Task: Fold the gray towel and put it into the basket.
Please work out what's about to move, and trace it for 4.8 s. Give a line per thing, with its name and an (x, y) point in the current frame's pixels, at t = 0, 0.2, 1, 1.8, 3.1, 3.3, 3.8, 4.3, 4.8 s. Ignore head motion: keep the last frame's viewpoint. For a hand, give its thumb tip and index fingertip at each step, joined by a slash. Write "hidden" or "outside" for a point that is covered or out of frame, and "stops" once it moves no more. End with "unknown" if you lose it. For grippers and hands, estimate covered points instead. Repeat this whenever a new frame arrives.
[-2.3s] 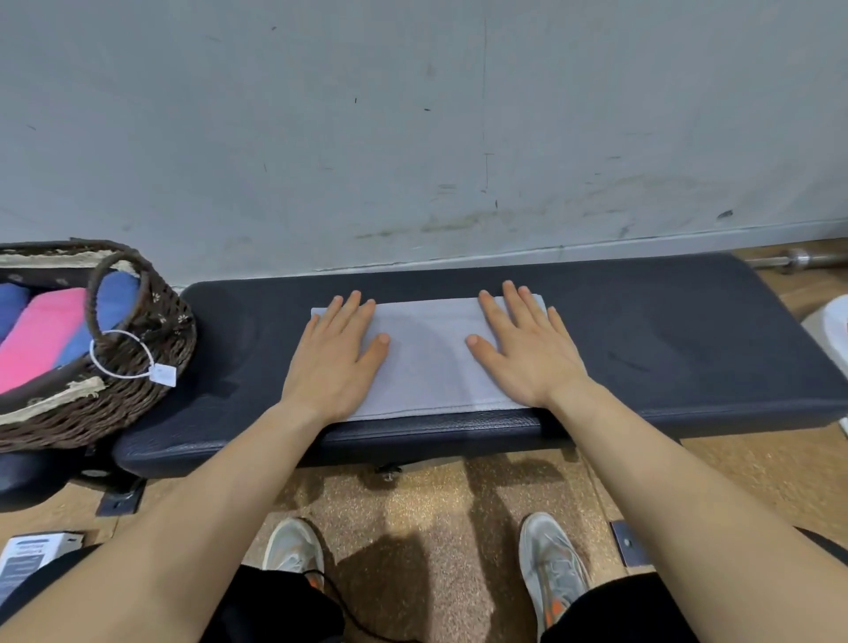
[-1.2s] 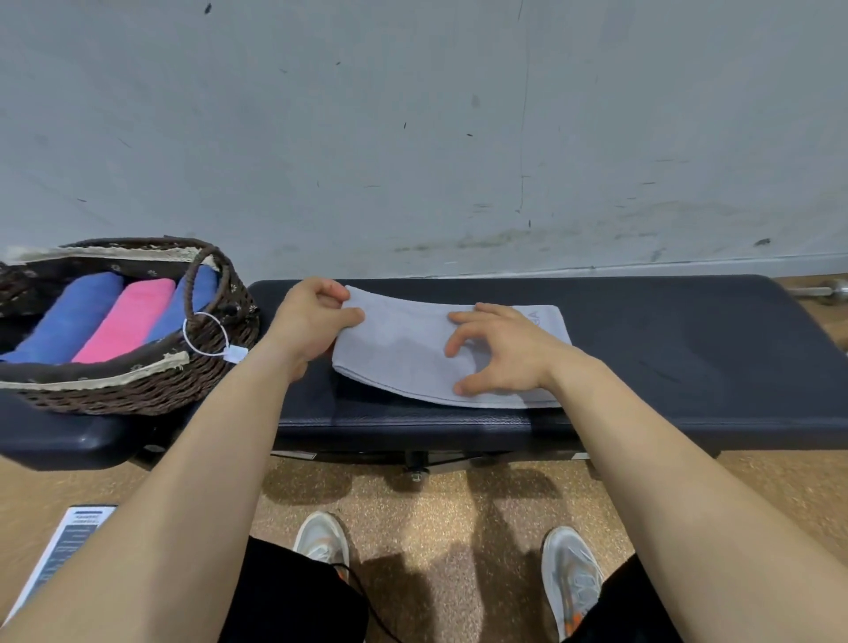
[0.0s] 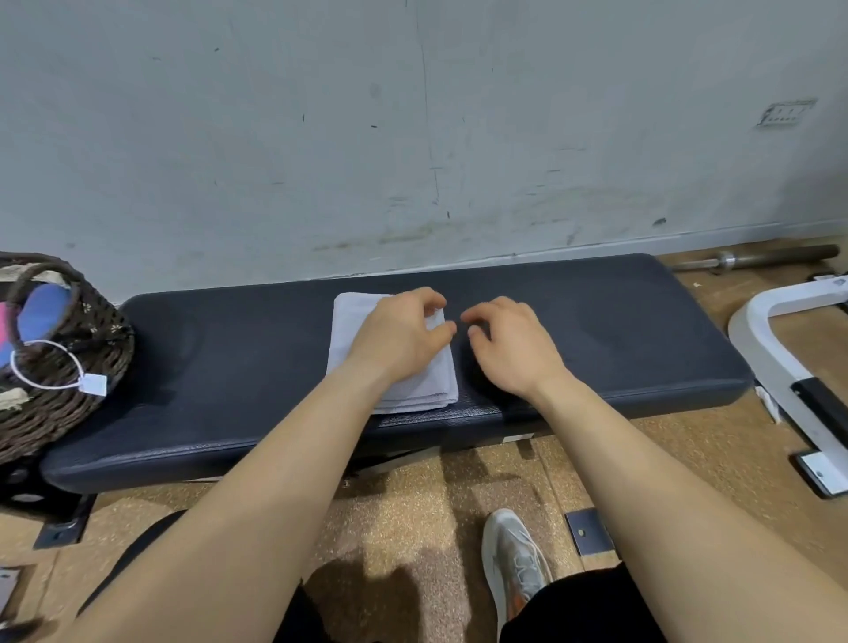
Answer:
gray towel: (394, 355) (392, 358) (392, 358) (363, 369) (367, 364) (369, 369) (357, 375) (383, 373) (385, 379)
left hand: (450, 321)/(444, 301) (381, 298)/(392, 286) (367, 338)/(359, 297) (341, 317)/(334, 305) (308, 377)/(300, 360) (308, 393)/(303, 380) (335, 399)/(311, 395) (365, 333)/(360, 329) (363, 328)/(362, 327)
right hand: (475, 325)/(462, 315) (433, 303)/(433, 276) (393, 347)/(412, 301) (397, 332)/(390, 318) (429, 349)/(421, 335) (435, 339)/(420, 346) (387, 354)/(397, 333) (388, 355)/(392, 331) (389, 314)/(402, 321)

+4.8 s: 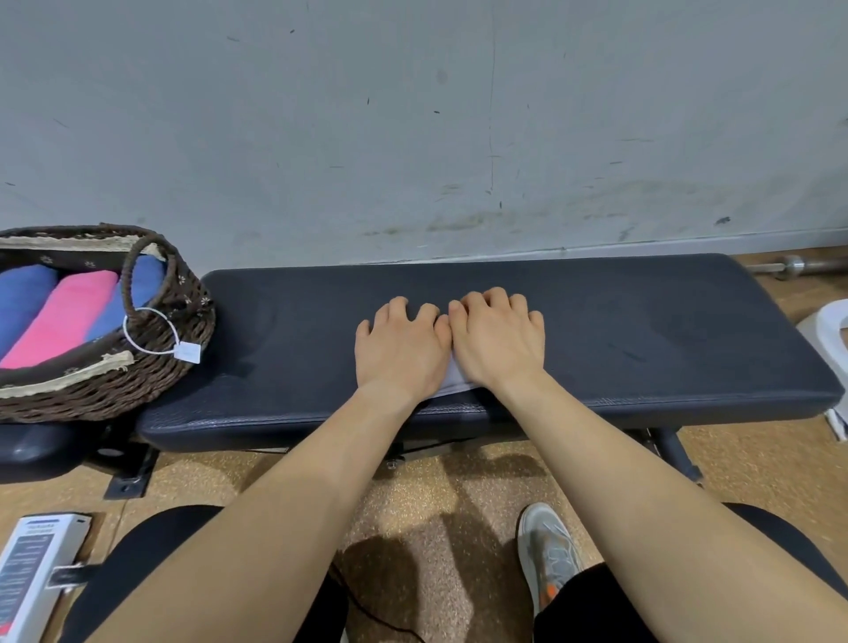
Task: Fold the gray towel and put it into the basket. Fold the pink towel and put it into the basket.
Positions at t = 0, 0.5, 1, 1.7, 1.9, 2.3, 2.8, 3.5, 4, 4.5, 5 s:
gray towel: (452, 366) (452, 364) (420, 386) (67, 250) (37, 277) (35, 314) (42, 322) (32, 312) (14, 313) stops
left hand: (435, 315)/(429, 313) (440, 323)/(432, 323) (409, 395)/(384, 368) outside outside outside outside outside (90, 246)/(106, 208) (402, 222)/(395, 184) (403, 234)/(393, 220)
right hand: (461, 301)/(469, 310) (459, 318)/(455, 319) (425, 381)/(437, 360) (45, 205)/(59, 151) (22, 229)/(35, 199) (16, 268)/(8, 260) (19, 287)/(13, 295) outside (305, 199)/(310, 154) (533, 230)/(529, 195) (499, 233)/(501, 220)

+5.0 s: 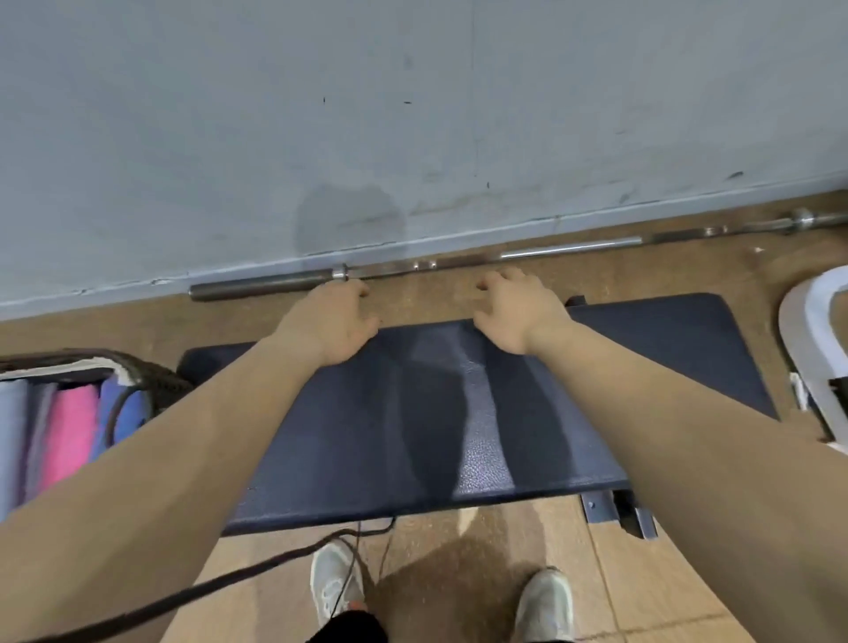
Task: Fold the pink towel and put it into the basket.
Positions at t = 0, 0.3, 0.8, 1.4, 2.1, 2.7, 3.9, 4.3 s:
left hand: (373, 323)/(362, 291) (406, 238)/(389, 208) unknown
right hand: (480, 312)/(483, 283) (636, 211)/(614, 178) unknown

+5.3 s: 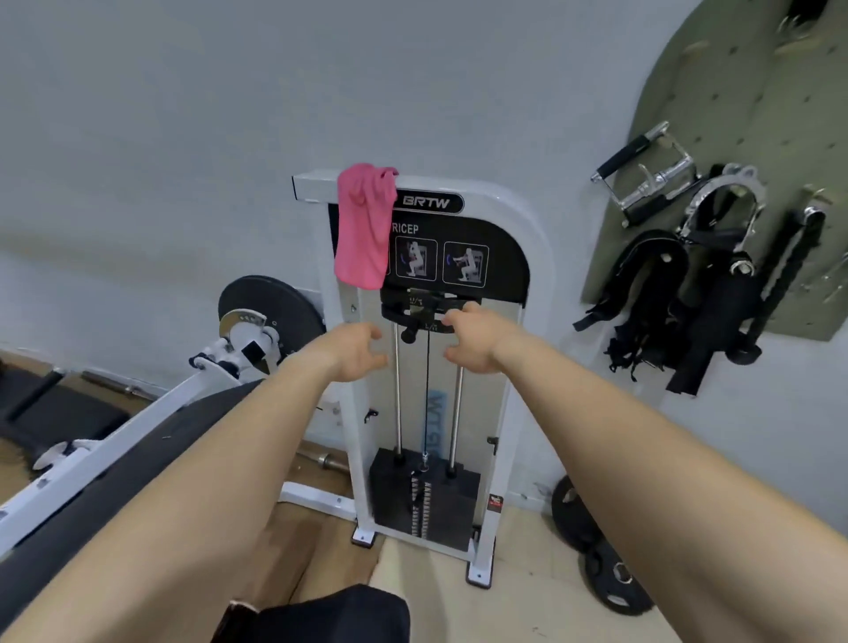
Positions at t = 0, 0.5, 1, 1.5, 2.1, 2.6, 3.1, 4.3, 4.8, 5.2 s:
pink towel: (364, 225) (364, 226) (343, 221) (334, 264) (371, 518) outside hidden hidden outside outside
left hand: (387, 357)/(377, 333) (369, 214)/(348, 193) (350, 179)/(347, 175) (328, 243)/(321, 240) (318, 449)/(297, 440) outside unknown
right hand: (448, 349)/(447, 321) (413, 186)/(409, 161) (366, 172)/(359, 167) (359, 230)/(363, 227) (296, 415)/(337, 422) outside unknown

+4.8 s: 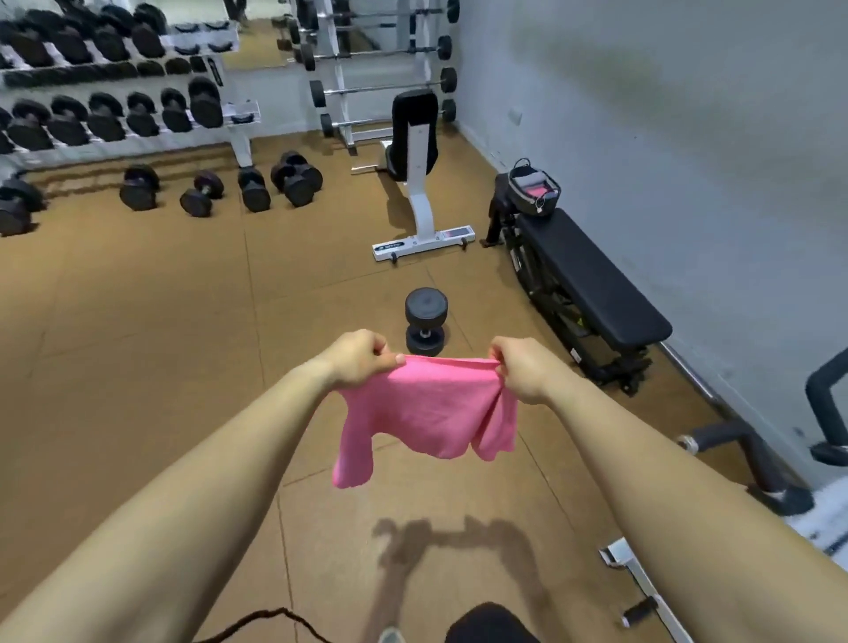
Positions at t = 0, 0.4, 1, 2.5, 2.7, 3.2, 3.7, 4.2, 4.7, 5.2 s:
pink towel: (428, 406) (490, 242) (522, 134) (611, 138) (587, 152) (592, 212) (584, 254) (577, 242) stops
left hand: (405, 358)/(381, 371) (466, 233)/(448, 238) (505, 143)/(503, 144) (591, 144)/(586, 142) (575, 154)/(570, 148) (596, 201)/(591, 204) (601, 237)/(600, 238) (559, 232)/(567, 228) (557, 231)/(563, 226) (604, 253)/(613, 252)
right hand: (502, 371)/(494, 370) (548, 259)/(537, 255) (573, 173)/(568, 171) (619, 177)/(619, 177) (599, 185)/(599, 189) (632, 236)/(628, 240) (634, 272)/(634, 277) (575, 246)/(587, 246) (560, 241)/(573, 239) (604, 264)/(611, 267)

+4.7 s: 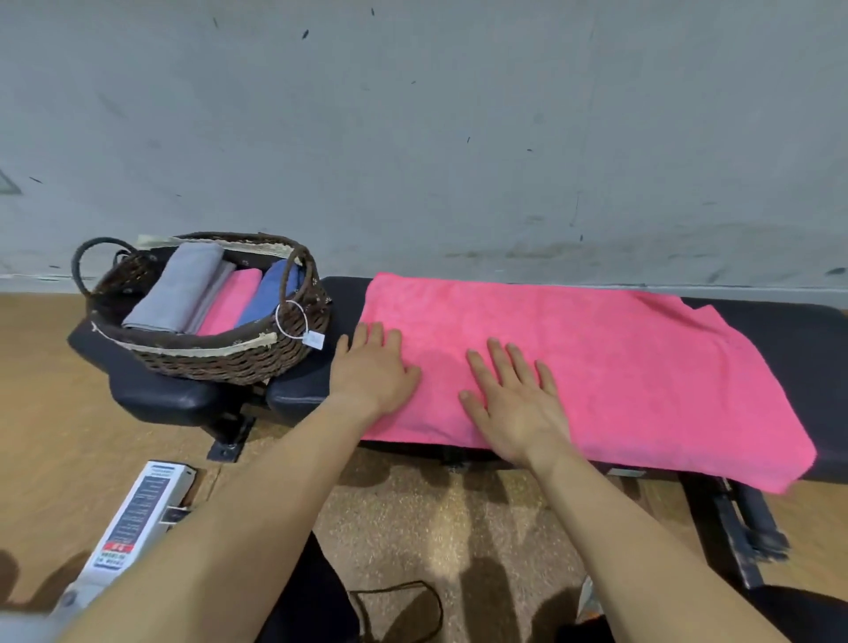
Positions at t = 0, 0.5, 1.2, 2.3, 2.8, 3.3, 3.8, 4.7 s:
pink towel: (570, 374) (570, 374) (615, 387) (598, 379) (598, 379) (589, 383) (587, 375) (581, 374)
left hand: (411, 365)/(393, 332) (606, 316)/(604, 293) (724, 285)/(737, 287) (484, 346)/(486, 321) (395, 330)/(392, 312) (404, 304)/(400, 297) (400, 336)/(386, 305) (394, 313)/(413, 303)
right hand: (466, 389)/(472, 346) (678, 349)/(672, 335) (789, 367)/(803, 373) (568, 342)/(569, 325) (431, 376)/(430, 342) (431, 359)/(427, 340) (415, 377)/(417, 330) (409, 388)/(406, 371)

